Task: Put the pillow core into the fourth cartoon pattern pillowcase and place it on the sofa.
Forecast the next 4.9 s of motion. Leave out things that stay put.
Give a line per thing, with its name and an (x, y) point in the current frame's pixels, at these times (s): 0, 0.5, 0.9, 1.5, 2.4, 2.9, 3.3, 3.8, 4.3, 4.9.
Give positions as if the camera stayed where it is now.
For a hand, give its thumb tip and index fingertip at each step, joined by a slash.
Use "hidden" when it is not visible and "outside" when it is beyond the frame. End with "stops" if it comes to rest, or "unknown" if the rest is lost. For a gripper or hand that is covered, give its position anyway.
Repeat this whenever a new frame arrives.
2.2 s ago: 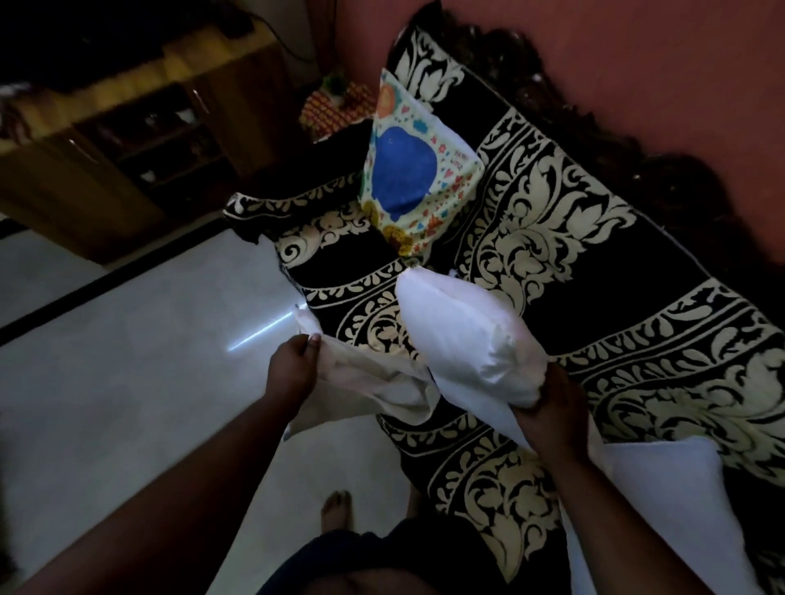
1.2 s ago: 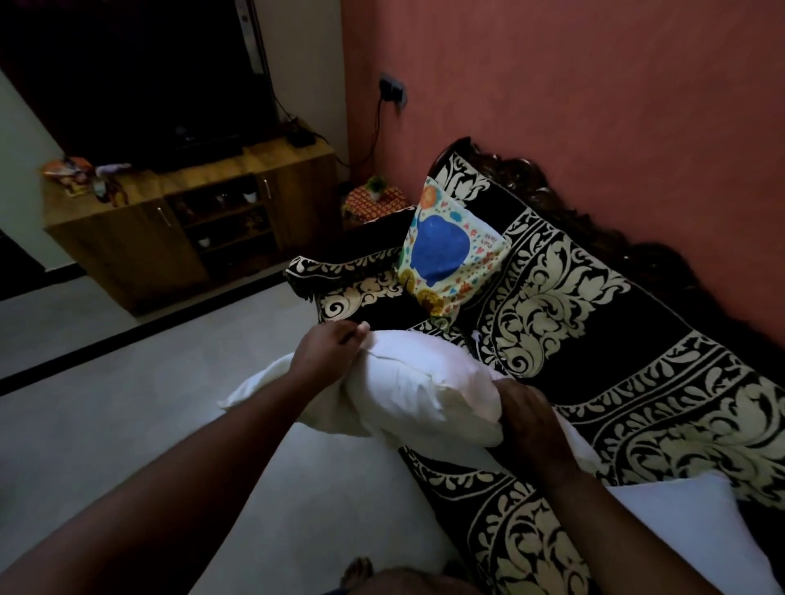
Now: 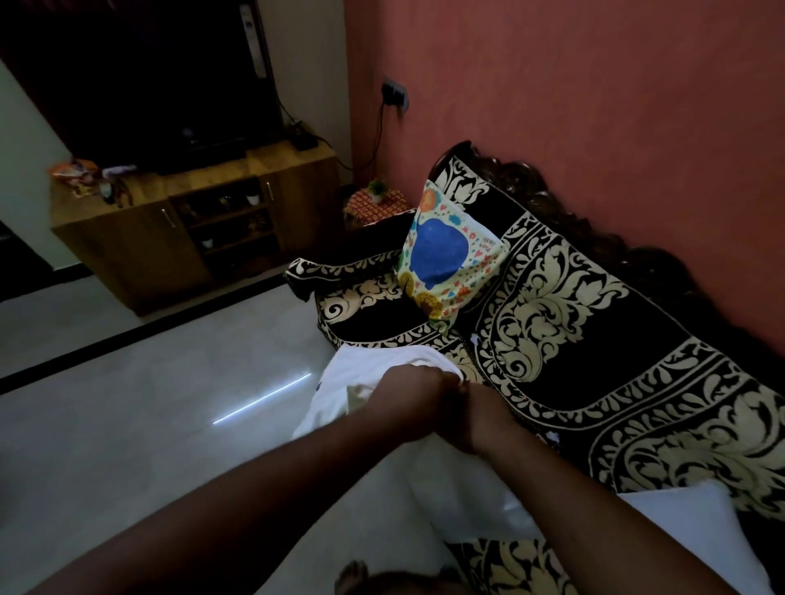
white pillow core: (466, 493) (474, 476) (460, 406) (481, 373) (487, 378) (513, 332) (539, 319) (521, 320) (510, 342) (611, 294)
white pillowcase with blue elephant and pink bird: (356, 380) (388, 345) (364, 326) (374, 364) (367, 315) (397, 256) (424, 250) (402, 282) (399, 290) (476, 294)
left hand: (443, 392)/(450, 386) (432, 380)/(413, 354) (407, 331)/(398, 330) (415, 317)/(397, 318) (409, 337)/(387, 307) (444, 291)/(450, 293) (411, 333)/(419, 333) (473, 280)/(443, 255) (483, 279)/(493, 256) (525, 408)/(488, 408)
right hand: (440, 407)/(444, 395) (446, 404)/(461, 355) (562, 369)/(552, 338) (487, 391)/(519, 363) (497, 382)/(538, 354) (517, 342)/(572, 323) (557, 317)/(612, 308) (506, 322)/(547, 302) (491, 344)/(503, 334) (563, 303)/(603, 294)

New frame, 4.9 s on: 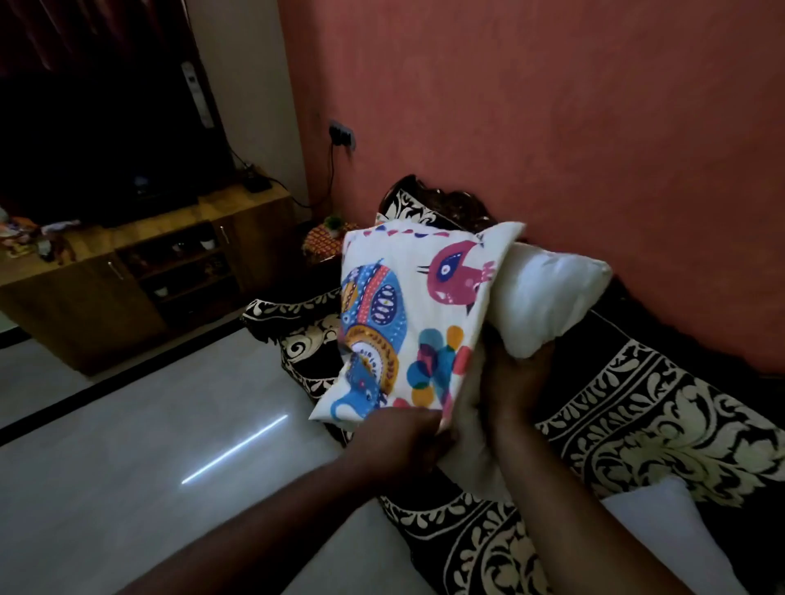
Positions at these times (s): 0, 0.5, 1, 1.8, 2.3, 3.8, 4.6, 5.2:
white pillow core: (527, 313) (526, 325) (466, 345) hidden hidden (474, 339) (454, 344) (442, 347)
white pillowcase with blue elephant and pink bird: (405, 325) (434, 306) (414, 366) (393, 378) (354, 394) (461, 369) (458, 324) (434, 361)
left hand: (458, 434)/(428, 437) (416, 445)/(405, 439) (419, 329)/(404, 327) (443, 361)/(456, 360) (351, 301)/(366, 304) (390, 326)/(385, 325) (412, 268)/(408, 270) (392, 319)/(392, 320)
right hand: (487, 325)/(521, 313) (516, 318)/(562, 312) (449, 374)/(477, 355) (430, 411)/(435, 395) (411, 475)/(416, 471) (540, 369)/(531, 365) (535, 345)/(540, 337) (486, 400)/(488, 401)

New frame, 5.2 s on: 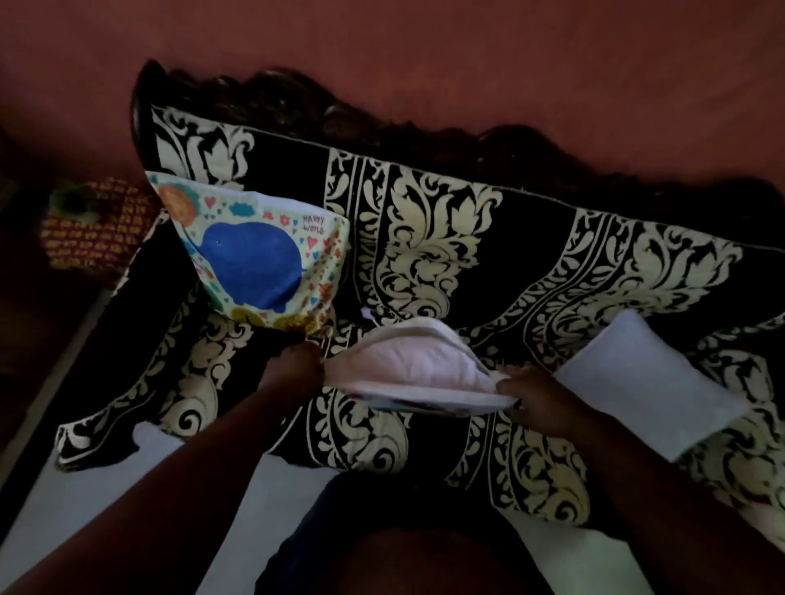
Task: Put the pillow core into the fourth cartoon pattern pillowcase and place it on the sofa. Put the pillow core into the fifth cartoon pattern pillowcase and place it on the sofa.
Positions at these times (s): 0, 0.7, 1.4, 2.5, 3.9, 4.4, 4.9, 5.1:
white pillow core: (411, 366) (429, 400) hidden hidden hidden hidden hidden hidden
white pillowcase with blue elephant and pink bird: (415, 393) (433, 428) (429, 386) (453, 391) (483, 309) (484, 288) (488, 296) (476, 307)
left hand: (318, 367)/(315, 362) (368, 458)/(380, 419) (372, 354)/(352, 356) (385, 362)/(379, 366) (416, 254)/(404, 252) (409, 232)/(410, 229) (461, 298)/(442, 285) (487, 319)/(470, 304)
right hand: (506, 409)/(504, 404) (510, 446)/(520, 440) (476, 366)/(495, 352) (515, 391)/(518, 366) (582, 301)/(578, 296) (570, 267)/(580, 261) (531, 323)/(545, 319) (557, 359)/(572, 357)

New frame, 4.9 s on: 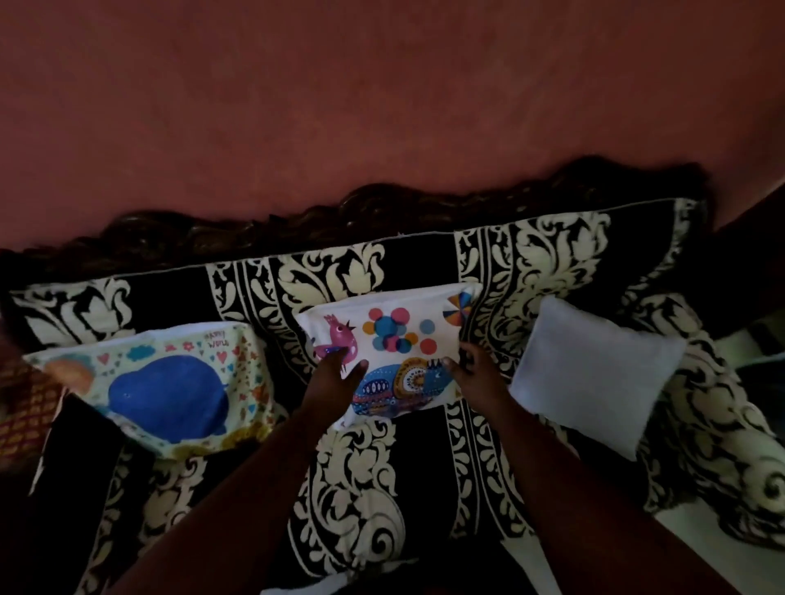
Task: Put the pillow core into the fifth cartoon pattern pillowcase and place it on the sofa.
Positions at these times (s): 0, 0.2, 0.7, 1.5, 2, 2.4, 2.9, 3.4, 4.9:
left hand: (364, 365)/(348, 357) (384, 383)/(372, 370) outside/(691, 532) unknown
right hand: (442, 360)/(458, 348) (463, 395)/(483, 383) outside unknown

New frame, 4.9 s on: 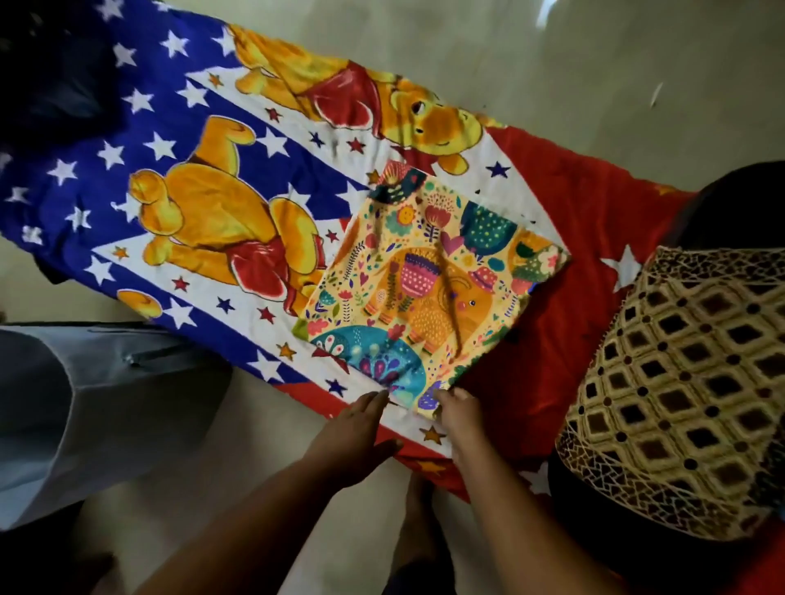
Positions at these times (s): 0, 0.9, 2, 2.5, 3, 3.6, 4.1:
yellow-orange cartoon pillowcase: (423, 288) outside outside outside outside outside outside
left hand: (403, 440)/(387, 383) outside outside unknown
right hand: (433, 396)/(431, 400) outside unknown

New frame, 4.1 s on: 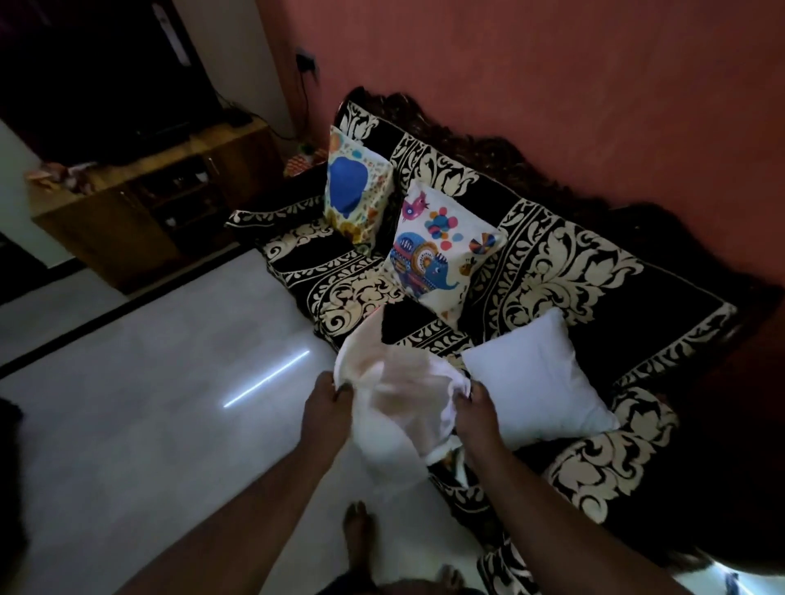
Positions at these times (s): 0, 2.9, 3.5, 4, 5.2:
white pillow core: (536, 383) (512, 364) (473, 344) (387, 310) (410, 349)
yellow-orange cartoon pillowcase: (399, 399) (447, 349) (370, 333) (300, 316) (321, 279)
left hand: (350, 386)/(348, 390) (423, 311)/(413, 328) (345, 287)/(340, 301) (295, 260)/(296, 276) (378, 268)/(387, 269)
right hand: (459, 389)/(458, 386) (516, 371)/(540, 372) (473, 358)/(495, 324) (414, 344)/(407, 303) (389, 304)/(386, 288)

